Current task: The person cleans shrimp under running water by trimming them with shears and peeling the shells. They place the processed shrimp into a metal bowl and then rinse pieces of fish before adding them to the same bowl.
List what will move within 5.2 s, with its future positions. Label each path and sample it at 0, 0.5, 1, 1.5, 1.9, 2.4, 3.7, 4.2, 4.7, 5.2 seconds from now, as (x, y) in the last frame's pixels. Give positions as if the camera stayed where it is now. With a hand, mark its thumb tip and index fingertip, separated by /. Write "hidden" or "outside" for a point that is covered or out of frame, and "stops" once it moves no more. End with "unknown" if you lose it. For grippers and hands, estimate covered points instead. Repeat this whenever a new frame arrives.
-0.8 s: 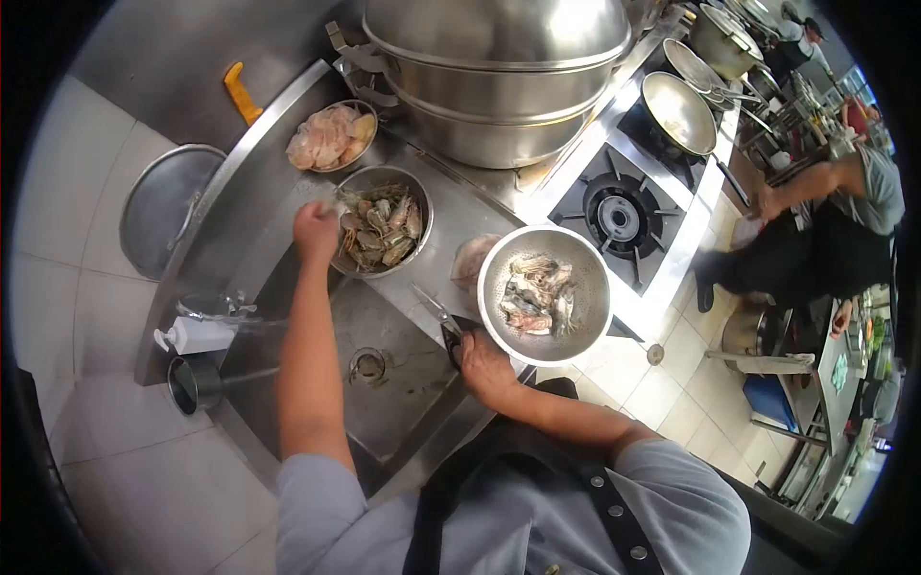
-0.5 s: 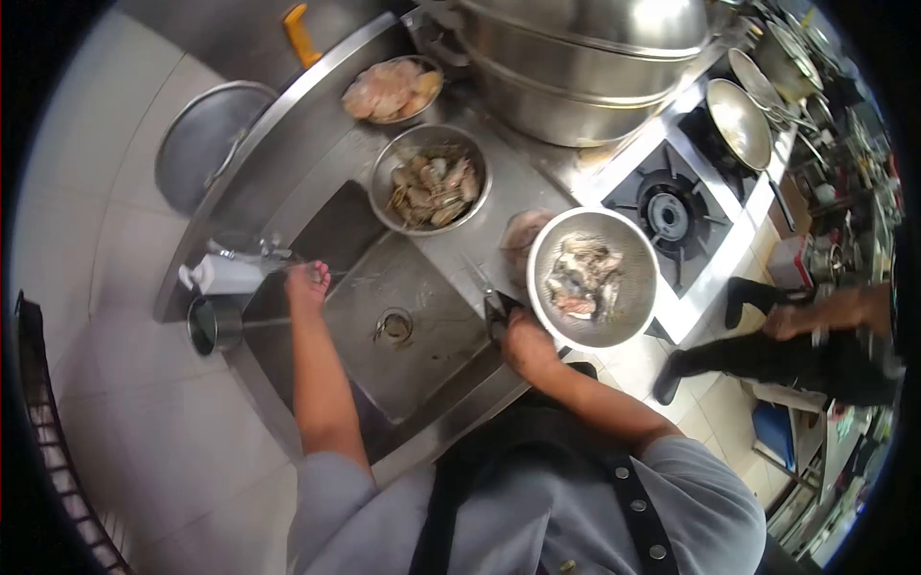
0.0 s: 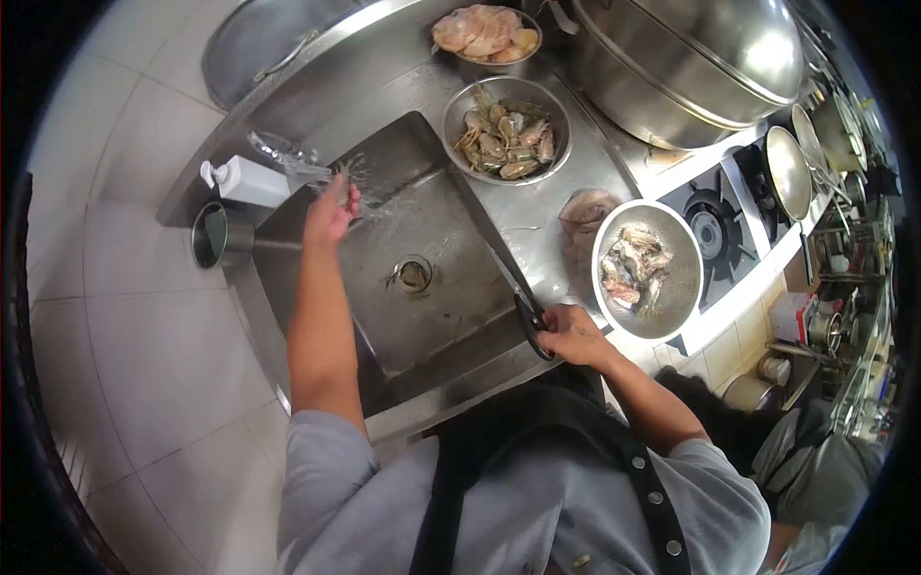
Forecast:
black-handled kitchen shears: (527, 310) (480, 309) (421, 263) (399, 269) (414, 297) (406, 284) (539, 258) (540, 236) stops
raw shrimp: (344, 187) (330, 182) (354, 220) (340, 252) (334, 247) (355, 252) (345, 193) (337, 198) (339, 240) (399, 279)
left hand: (339, 175)/(345, 176) (330, 175)/(331, 168) (360, 223)/(352, 211) (352, 253)/(344, 242) (335, 247)/(328, 237) (356, 246)/(351, 242) (347, 186)/(337, 182) (333, 184)/(332, 178) (343, 234)/(344, 230) (394, 272)/(399, 263)
right hand: (539, 333)/(548, 323) (496, 333)/(505, 316) (419, 269)/(432, 300) (394, 280)/(424, 296) (420, 287)/(424, 332) (404, 286)/(419, 314) (537, 290)/(555, 277) (358, 201)/(356, 182) (348, 241)/(359, 235) (413, 261)/(425, 266)

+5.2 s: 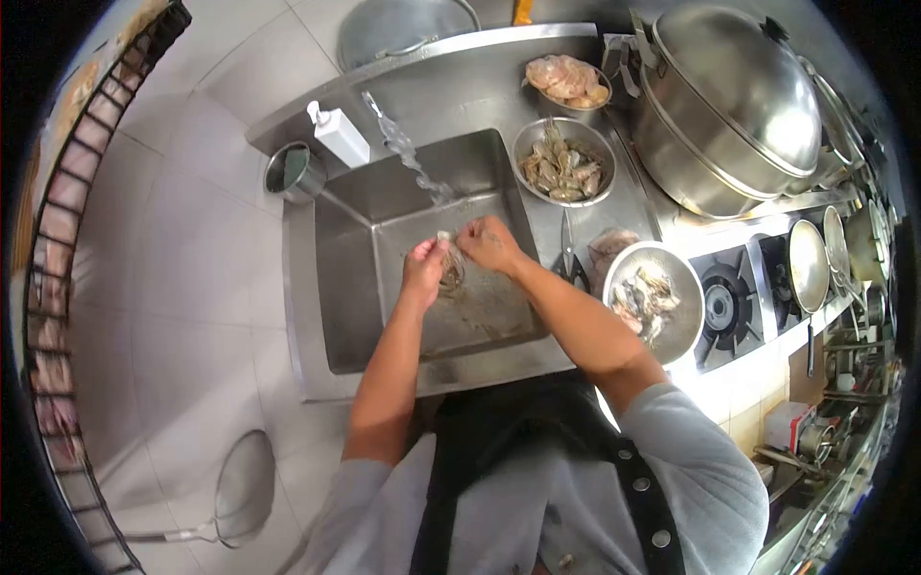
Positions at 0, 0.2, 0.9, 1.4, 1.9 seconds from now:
raw shrimp: (445, 244) (458, 241) (477, 256) (454, 252) (413, 171)
left hand: (443, 237)/(448, 234) (458, 237)/(455, 235) (488, 256)/(487, 249) (459, 254)/(463, 245) (424, 176)/(416, 173)
right hand: (461, 233)/(469, 241) (470, 236)/(479, 247) (502, 254)/(507, 253) (470, 245)/(478, 254) (424, 167)/(432, 170)

